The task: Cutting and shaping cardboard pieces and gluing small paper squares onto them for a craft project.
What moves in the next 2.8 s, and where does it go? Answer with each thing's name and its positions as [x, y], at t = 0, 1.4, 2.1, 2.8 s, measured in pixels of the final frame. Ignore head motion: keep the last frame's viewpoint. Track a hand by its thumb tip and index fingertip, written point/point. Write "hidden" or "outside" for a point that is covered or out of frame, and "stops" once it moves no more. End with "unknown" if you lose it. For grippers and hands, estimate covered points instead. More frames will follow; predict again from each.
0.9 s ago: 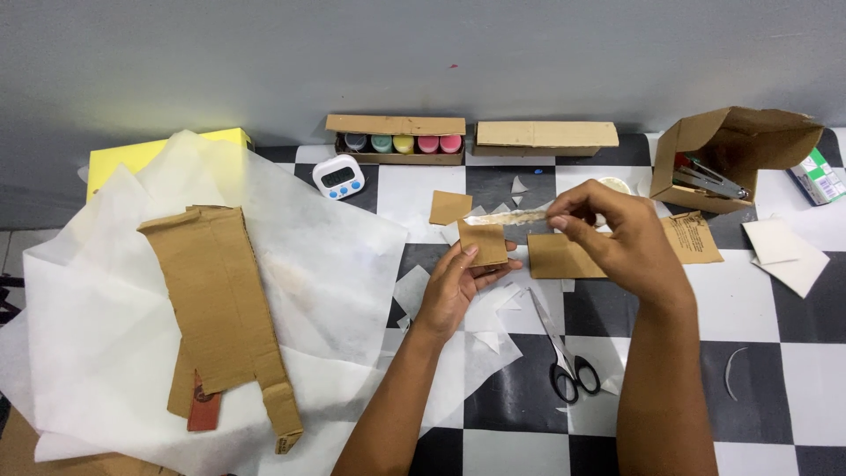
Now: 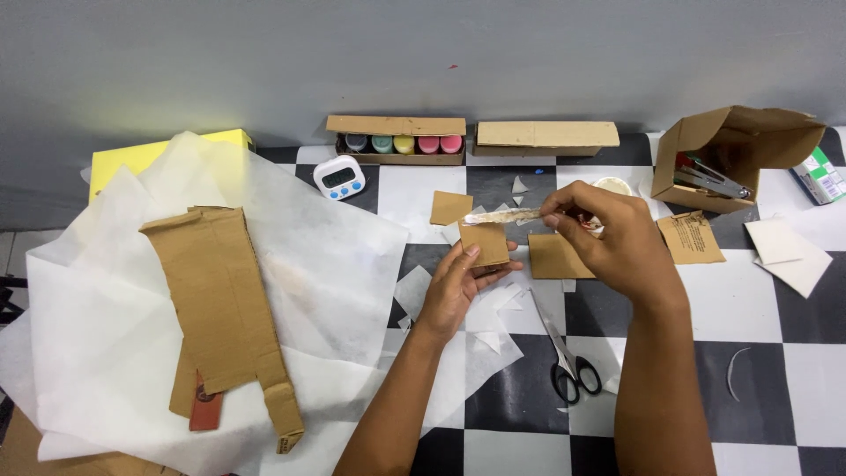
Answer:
flat glue spreader stick: [506, 216] [531, 211] [523, 213] [533, 210]
right hand: [550, 215]/[550, 218] [574, 212]/[576, 214] [569, 211]/[569, 213] [578, 211]/[578, 213]

